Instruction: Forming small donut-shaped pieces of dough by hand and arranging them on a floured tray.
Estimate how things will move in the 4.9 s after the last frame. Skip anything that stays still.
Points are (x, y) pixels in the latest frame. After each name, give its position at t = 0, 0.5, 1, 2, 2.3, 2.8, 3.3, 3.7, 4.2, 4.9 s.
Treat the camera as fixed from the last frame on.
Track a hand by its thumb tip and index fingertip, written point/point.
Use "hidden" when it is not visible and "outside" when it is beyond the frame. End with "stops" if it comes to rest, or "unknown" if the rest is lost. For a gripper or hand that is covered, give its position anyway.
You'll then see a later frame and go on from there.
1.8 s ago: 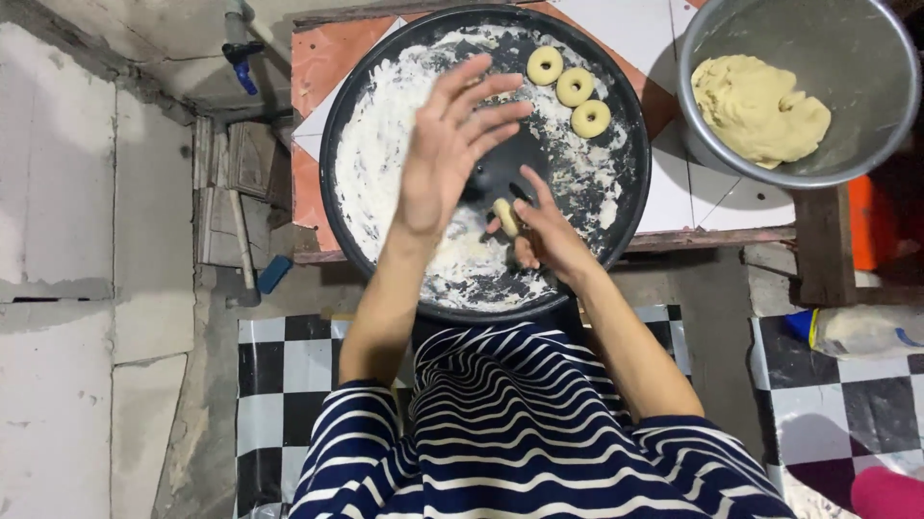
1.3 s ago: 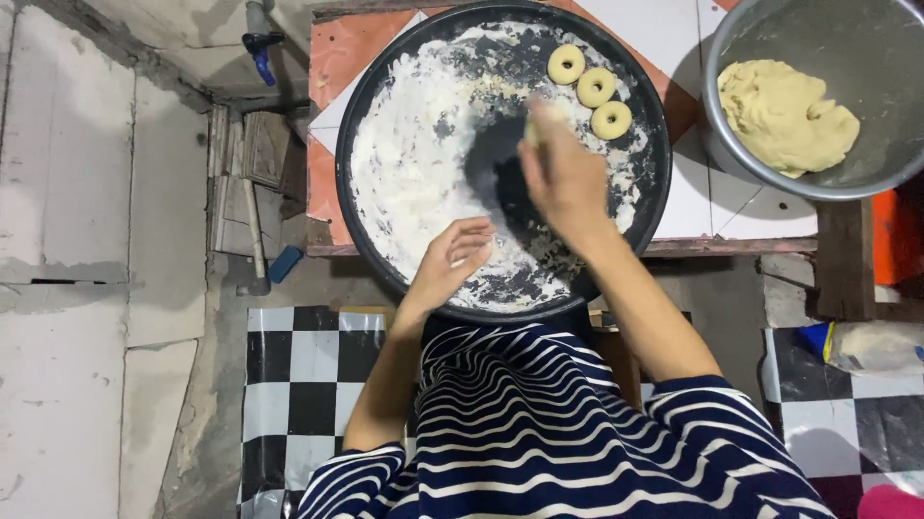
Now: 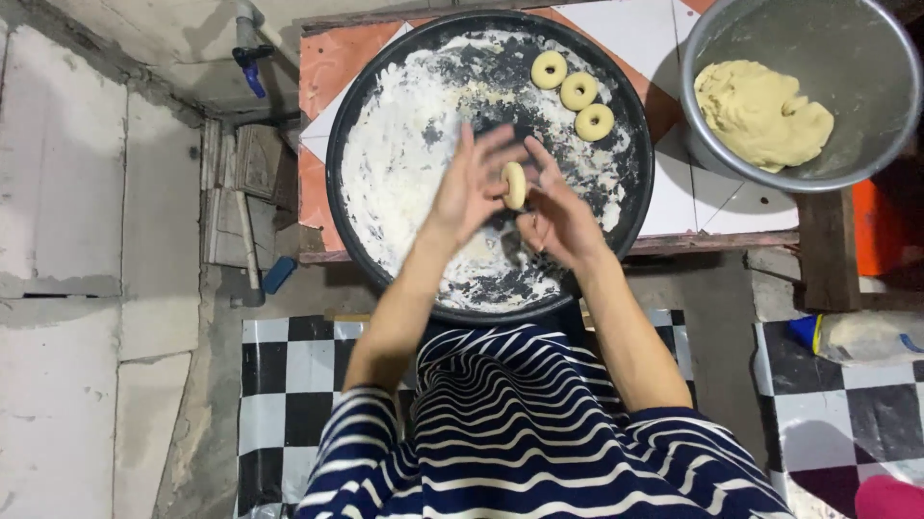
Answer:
pale dough ring: (514, 186) (551, 123) (496, 178) (523, 201) (516, 214) (512, 217) (515, 221) (518, 220) (513, 226) (508, 235)
left hand: (463, 122)/(510, 125) (465, 203)/(477, 176) (470, 244)/(469, 225) (526, 205)/(516, 160) (536, 268)/(536, 179) (516, 233)/(511, 209) (528, 269)/(524, 202) (534, 266)/(512, 187) (527, 260)/(507, 197) (525, 263)/(516, 214)
right hand: (545, 172)/(531, 141) (536, 142)/(563, 86) (503, 189)/(493, 155) (591, 173)/(530, 150) (587, 182)/(520, 154) (574, 202)/(512, 162) (572, 209)/(507, 167) (570, 214)/(503, 165) (559, 231)/(495, 177) (549, 237)/(489, 192)

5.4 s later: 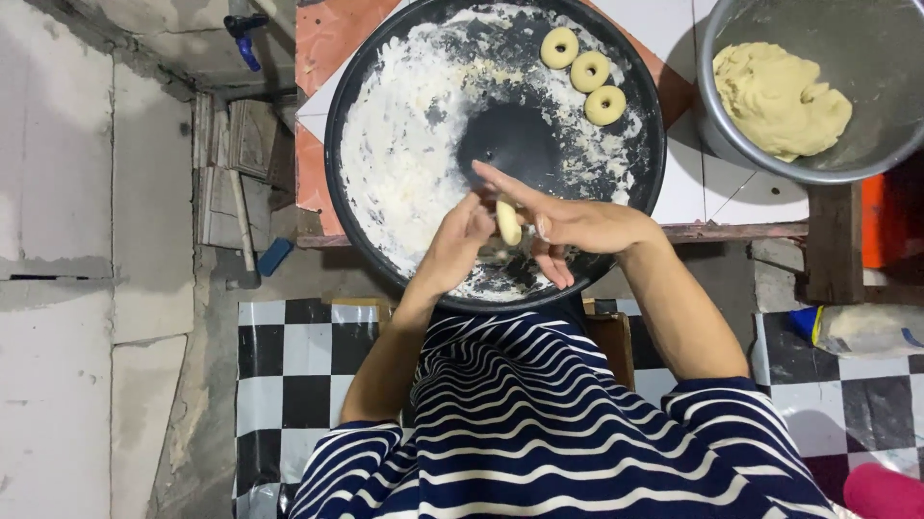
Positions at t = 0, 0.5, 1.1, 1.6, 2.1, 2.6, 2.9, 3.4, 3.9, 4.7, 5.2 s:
pale dough ring: (508, 222) (505, 214) (496, 216) (518, 80) (520, 21) (524, 32) stops
left hand: (493, 221)/(511, 194) (523, 241)/(496, 186) (524, 235)/(501, 180) (500, 277)/(497, 246) (493, 263)/(492, 243) (494, 260)/(494, 237) (493, 261)/(494, 239) (401, 183)/(397, 149) (432, 169)/(429, 144) (735, 136)/(734, 59) (708, 111)/(729, 94)
right hand: (545, 222)/(488, 177) (547, 204)/(484, 167) (529, 187)/(489, 166) (509, 97)/(510, 45) (548, 65)/(486, 19) (513, 66)/(492, 26) (515, 70)/(496, 28) (434, 147)/(429, 122) (446, 218)/(432, 200) (764, 134)/(783, 30) (760, 111)/(761, 43)

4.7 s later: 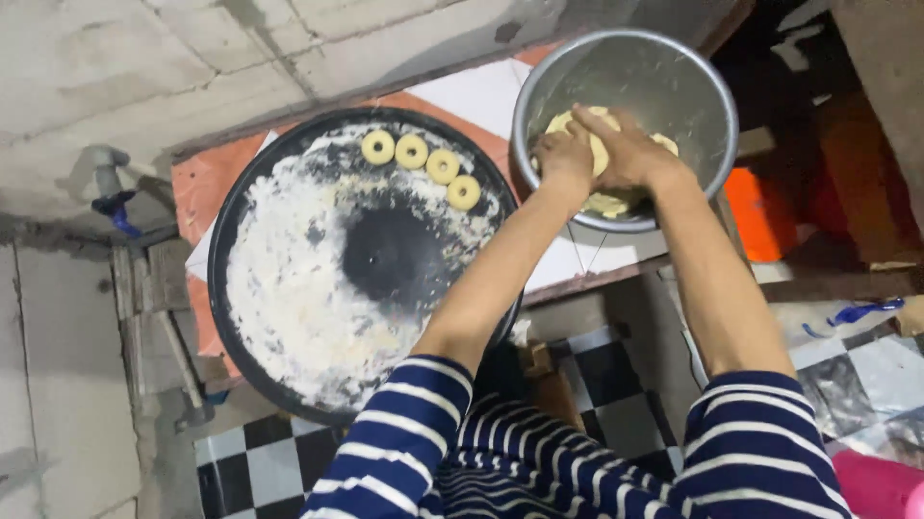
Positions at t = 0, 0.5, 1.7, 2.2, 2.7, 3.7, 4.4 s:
small lump of dough: hidden hidden (590, 122) (592, 128) (589, 124) (565, 87) (558, 102)
left hand: (595, 182)/(569, 119) (564, 166)/(578, 147) (575, 122)/(586, 119) (565, 147)/(590, 110) (566, 131)/(578, 106) (572, 101)/(575, 85) (580, 91)/(585, 96)
right hand: (594, 193)/(578, 103) (585, 172)/(568, 114) (579, 153)/(584, 115) (574, 156)/(584, 100) (580, 145)/(573, 124) (573, 143)/(567, 126) (572, 146)/(585, 98)

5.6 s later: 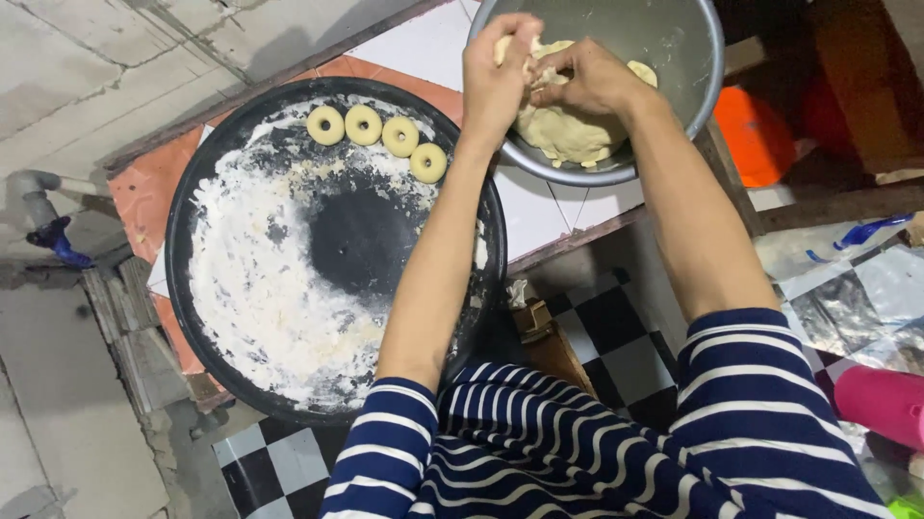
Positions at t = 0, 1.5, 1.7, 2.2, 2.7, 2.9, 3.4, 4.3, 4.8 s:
small lump of dough: (510, 50) (539, 49) (536, 38) (547, 37) (510, 42) (527, 47) (519, 46) (390, 313) (327, 412)
left hand: (533, 36)/(548, 34) (553, 25)/outside (547, 22)/outside (553, 45)/(562, 12) (527, 27)/(528, 18) (540, 37)/(547, 23) (551, 48)/(528, 8) (413, 320)/(401, 277) (288, 403)/(335, 394)
right hand: (532, 99)/(532, 95) (543, 86)/(523, 43) (540, 70)/(517, 39) (536, 57)/(537, 60) (537, 81)/(534, 78) (551, 54)/(547, 55) (584, 0)/(583, 13) (403, 307)/(405, 305) (608, 125)/(589, 97)

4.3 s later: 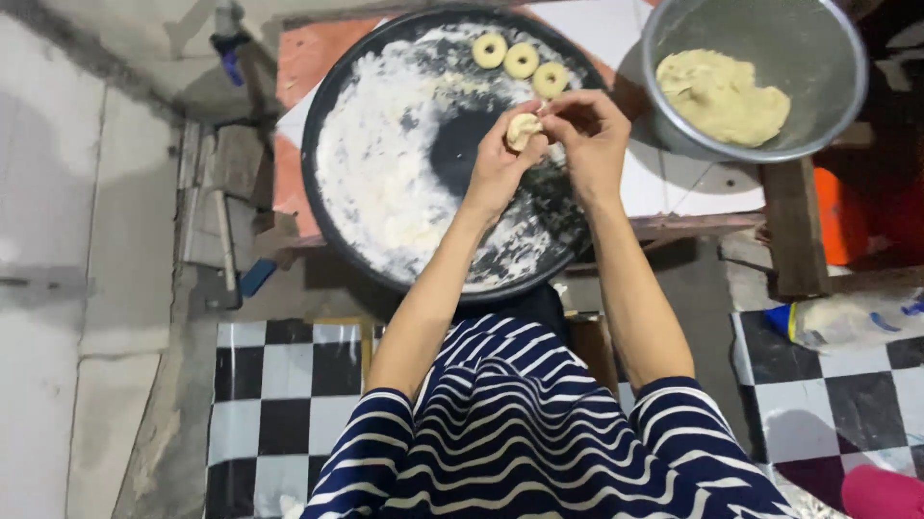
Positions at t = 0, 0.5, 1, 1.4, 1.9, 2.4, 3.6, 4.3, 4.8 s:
small lump of dough: (523, 131) (431, 200) (440, 182) (447, 169) (488, 110) (510, 104) (506, 124) (456, 111) (466, 112)
left hand: (546, 137)/(544, 106) (412, 166)/(444, 187) (378, 167)/(410, 206) (440, 136)/(421, 122) (399, 94)/(440, 67) (430, 83)/(470, 75) (529, 115)/(524, 70) (435, 78)/(455, 93) (414, 84)/(450, 65)
right hand: (547, 116)/(554, 108) (739, 79)/(734, 45) unknown

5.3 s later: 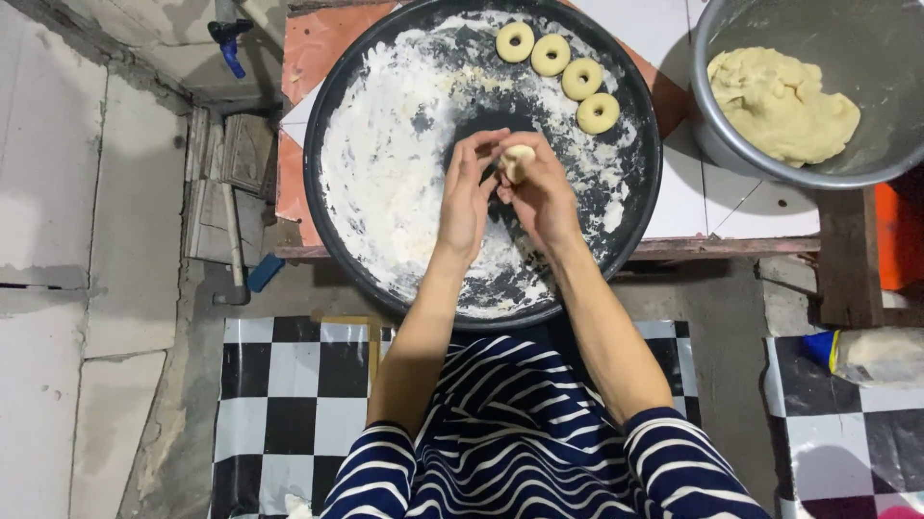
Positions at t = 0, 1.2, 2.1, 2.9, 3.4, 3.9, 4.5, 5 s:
small lump of dough: (517, 163) (515, 184) (473, 193) (503, 203) (527, 212) (554, 209) (546, 199) (483, 167)
left hand: (466, 147)/(497, 132) (525, 188)/(539, 160) (472, 161)/(460, 145) (496, 182)/(503, 121) (518, 252)/(520, 145) (545, 264)/(539, 150) (567, 216)/(552, 154) (461, 129)/(504, 156)
right hand: (516, 153)/(503, 146) (587, 150)/(550, 123) (473, 214)/(474, 174) (507, 158)/(527, 115) (569, 134)/(573, 66) (612, 115)/(598, 60) (628, 118)/(601, 79) (545, 128)/(510, 128)

